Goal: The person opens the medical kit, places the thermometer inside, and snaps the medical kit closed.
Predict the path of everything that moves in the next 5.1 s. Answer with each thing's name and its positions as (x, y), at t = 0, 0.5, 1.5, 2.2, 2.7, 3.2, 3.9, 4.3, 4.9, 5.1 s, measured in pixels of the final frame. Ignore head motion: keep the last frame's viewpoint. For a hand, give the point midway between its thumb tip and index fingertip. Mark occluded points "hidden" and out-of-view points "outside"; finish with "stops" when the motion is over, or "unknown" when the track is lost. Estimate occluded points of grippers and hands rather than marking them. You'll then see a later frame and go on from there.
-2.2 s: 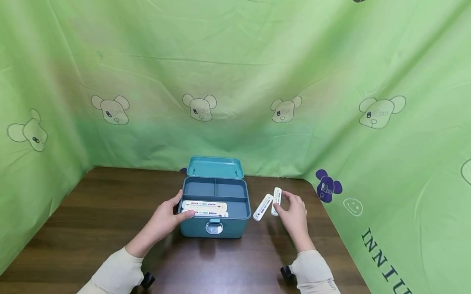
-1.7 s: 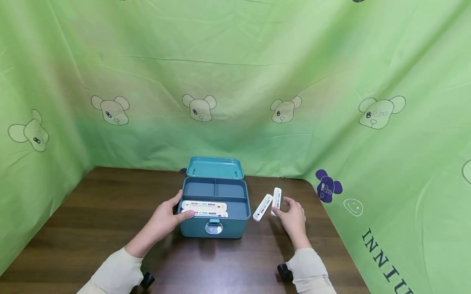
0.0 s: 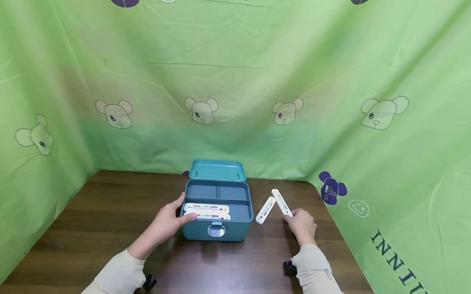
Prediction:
white thermometer case: (282, 203) (288, 199) (277, 192) (254, 201) (241, 206) (238, 209) (232, 208) (224, 211) (216, 212) (214, 212)
right hand: (300, 216) (309, 212) (304, 199) (283, 203) (272, 204) (264, 205) (260, 206) (254, 209) (245, 212) (243, 212)

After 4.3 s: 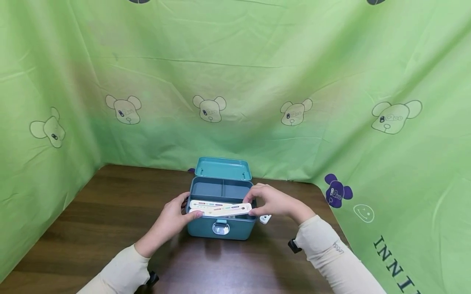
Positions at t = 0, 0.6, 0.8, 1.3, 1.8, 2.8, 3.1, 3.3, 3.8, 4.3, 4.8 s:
white thermometer case: (230, 210) (221, 210) (219, 211) (213, 211) stops
white thermometer case: (266, 218) (266, 218) (266, 218) (266, 218) (266, 218) (266, 218) (266, 218) (276, 211) stops
right hand: (259, 209) (250, 211) (248, 212) (243, 212) (243, 214) (269, 199) (279, 204) (284, 208) (281, 218) (290, 225) (298, 226)

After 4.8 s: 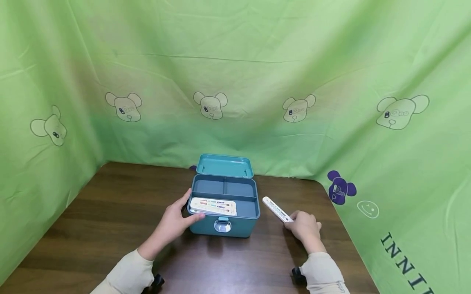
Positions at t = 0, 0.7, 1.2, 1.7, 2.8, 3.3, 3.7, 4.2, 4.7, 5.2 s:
white thermometer case: (278, 211) (281, 199) (279, 195) (266, 197) (248, 200) (239, 197) (232, 198) (224, 199) (218, 200) (215, 201)
right hand: (301, 224) (307, 207) (307, 201) (295, 201) (277, 198) (268, 195) (261, 196) (253, 198) (248, 201) (245, 203)

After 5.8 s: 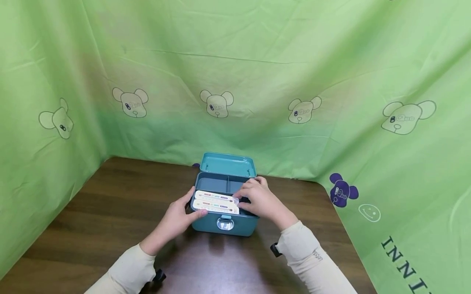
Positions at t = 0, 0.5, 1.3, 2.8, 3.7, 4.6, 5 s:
left hand: (213, 198) (212, 194) (212, 173) (213, 169) (213, 167) (214, 169) (210, 170)
right hand: (248, 202) (252, 201) (272, 178) (269, 174) (271, 173) (271, 174) (278, 178)

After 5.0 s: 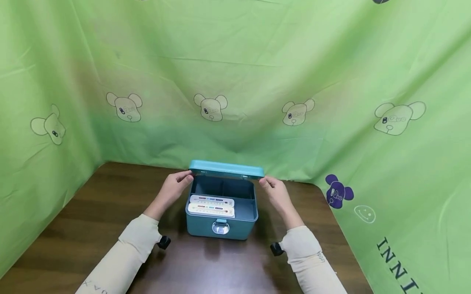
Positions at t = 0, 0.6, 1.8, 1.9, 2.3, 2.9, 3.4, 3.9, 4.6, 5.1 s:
teal medical kit box: (222, 206) (222, 206) (221, 204) (221, 203) (221, 199) stops
left hand: (205, 173) (205, 174) (205, 196) (205, 196) (205, 194) (207, 193) (209, 200) stops
right hand: (272, 180) (271, 182) (267, 203) (266, 204) (264, 201) (265, 201) (266, 207) (250, 219) (233, 219) (232, 216)

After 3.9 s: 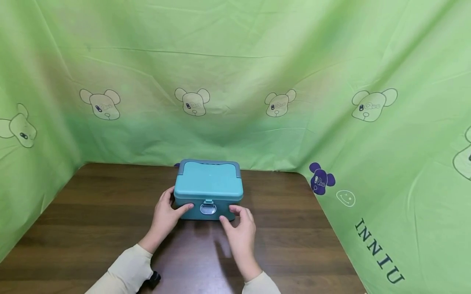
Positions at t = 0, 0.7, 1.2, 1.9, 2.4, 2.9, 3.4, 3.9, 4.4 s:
right hand: (238, 212) (221, 212) (219, 210) (218, 206) (220, 202) (220, 203) (221, 203) stops

